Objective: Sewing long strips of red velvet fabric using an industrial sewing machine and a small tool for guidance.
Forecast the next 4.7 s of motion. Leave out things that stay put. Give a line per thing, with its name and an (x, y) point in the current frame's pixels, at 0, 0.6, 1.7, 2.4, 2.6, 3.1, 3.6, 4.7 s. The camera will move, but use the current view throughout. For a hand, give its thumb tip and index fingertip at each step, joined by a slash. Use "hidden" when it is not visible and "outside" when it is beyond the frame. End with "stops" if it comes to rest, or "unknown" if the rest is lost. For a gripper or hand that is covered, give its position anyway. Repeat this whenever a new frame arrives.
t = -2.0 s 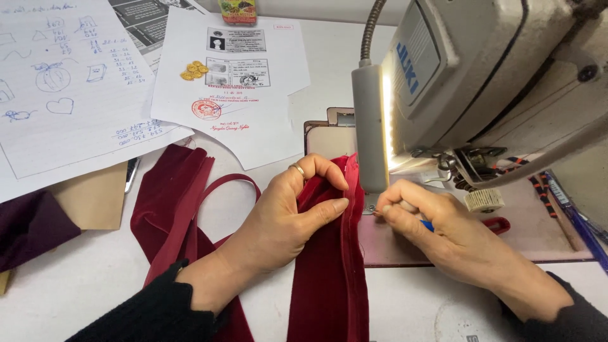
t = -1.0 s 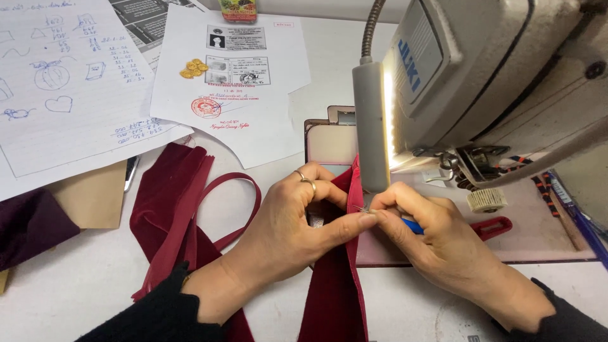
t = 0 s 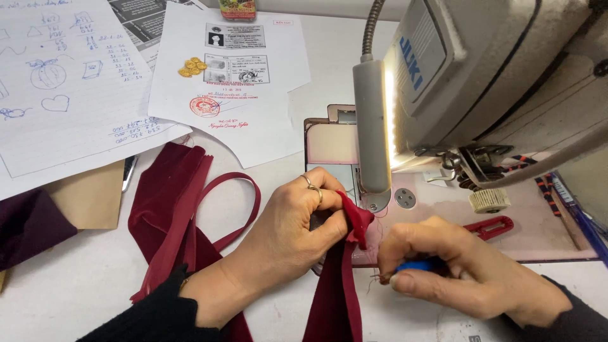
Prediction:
red velvet strip with zipper: (338, 268) (342, 264) (342, 263) (344, 264) (344, 265) (345, 264) (341, 259) (337, 254)
blue seam ripper: (413, 267) (405, 243) (405, 243) (405, 243) (405, 243) (405, 243) hidden (402, 238)
red thread snips: (483, 230) (473, 237) (468, 230) (407, 209) (403, 209) (408, 210) (401, 218) (445, 194)
left hand: (343, 215)/(352, 233) (344, 209)/(345, 223) (352, 204)/(344, 214) (354, 209)/(352, 218) (355, 211)/(352, 218) (353, 210)/(352, 218) (346, 195)/(341, 206) (330, 191)/(348, 191)
right hand: (394, 277)/(390, 278) (455, 237)/(443, 216) (452, 228)/(445, 247) (393, 226)/(388, 196) (390, 228)/(386, 197) (395, 223)/(387, 199) (370, 236)/(376, 229) (404, 245)/(396, 247)

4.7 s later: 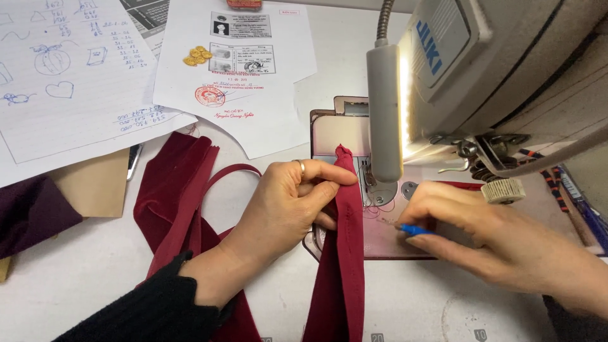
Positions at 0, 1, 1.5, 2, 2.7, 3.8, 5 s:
blue seam ripper: (414, 231) (407, 219) (419, 210) (417, 226) (420, 207) (408, 215) (414, 215)
left hand: (338, 184)/(356, 184) (352, 199)/(364, 181) (348, 194)/(359, 181) (336, 183)/(349, 172) (348, 188)/(362, 181) (349, 202)/(362, 174) (356, 206)/(366, 172)
right hand: (413, 239)/(404, 242) (377, 222)/(369, 200) (384, 216)/(395, 225) (383, 246)/(400, 257) (384, 212)/(392, 217) (385, 218)/(388, 217) (384, 213)/(382, 218)

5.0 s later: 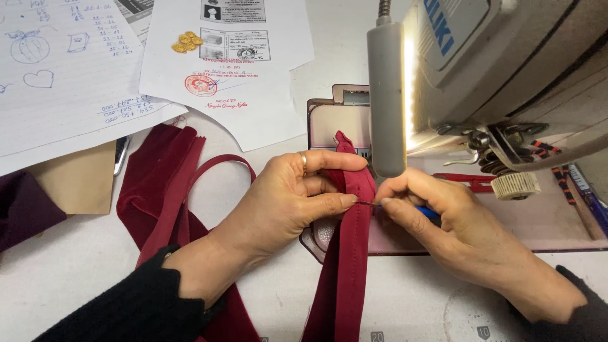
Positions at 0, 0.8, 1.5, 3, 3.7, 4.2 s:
red velvet strip with zipper: (348, 239) (353, 242) (364, 243) (362, 246) (357, 249) (349, 253)
blue seam ripper: (416, 211) (401, 220) (428, 217) (422, 217) (433, 218) (419, 208)
left hand: (355, 201)/(365, 165) (364, 211)/(344, 190) (361, 207)/(340, 196) (358, 181)/(344, 154) (312, 184)/(330, 178) (339, 210)/(358, 201)
right hand: (385, 207)/(382, 213) (378, 221)/(379, 230) (371, 228)/(384, 202) (370, 232)/(388, 251) (399, 228)/(431, 238) (397, 209)/(401, 213)

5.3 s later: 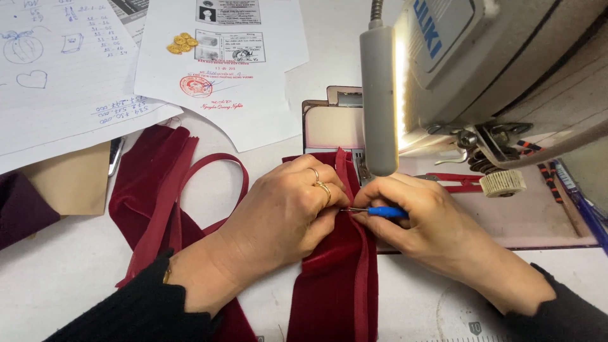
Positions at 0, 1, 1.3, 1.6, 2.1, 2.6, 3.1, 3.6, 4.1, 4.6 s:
red velvet strip with zipper: (338, 251) (342, 249) (339, 251) (341, 251) (355, 251) (338, 251) stops
blue seam ripper: (382, 212) (459, 195) (400, 216) (422, 213) (422, 208) (420, 206) (405, 219) stops
left hand: (332, 206)/(342, 208) (333, 204)/(343, 205) (344, 211)/(350, 208) (347, 213)/(344, 211) (348, 210)/(346, 214) (356, 211)/(334, 208) (342, 206)/(337, 207) stops
right hand: (363, 218)/(363, 212) (431, 199)/(431, 201) (373, 224)/(383, 222) (396, 222)/(407, 229) (396, 214)/(411, 227) (390, 219)/(404, 229) (382, 217)/(380, 221) (378, 216)/(379, 221) stops

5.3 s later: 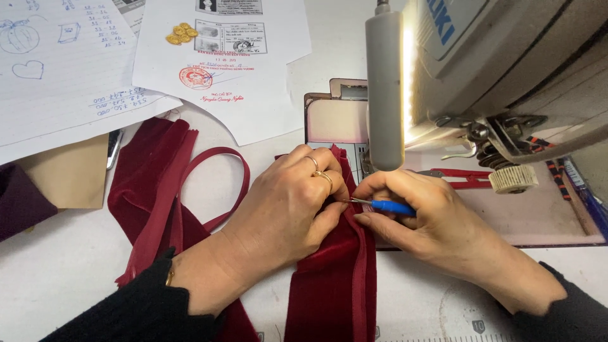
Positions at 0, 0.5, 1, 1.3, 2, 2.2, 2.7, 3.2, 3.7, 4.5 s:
red velvet strip with zipper: (336, 247) (337, 248) (340, 247) (340, 248) (352, 246) (339, 251) (327, 250) stops
blue seam ripper: (388, 206) (408, 197) (449, 192) (411, 253) (432, 219) (461, 179) (429, 218) (406, 229) (401, 229) (397, 228)
left hand: (342, 201)/(337, 203) (341, 201)/(335, 205) (342, 203)/(338, 204) (358, 210)/(341, 202) (365, 211)/(358, 216) (358, 209)/(349, 212) (361, 247)/(347, 206) (340, 222)/(342, 216) stops
right hand: (360, 217)/(362, 200) (396, 203)/(397, 206) (421, 195)/(421, 196) (393, 264)/(360, 250) (398, 229)/(396, 229) (436, 181)/(445, 179) (401, 219)/(395, 231) (382, 230)/(387, 239) (377, 232)/(380, 239) (373, 232)/(378, 238)

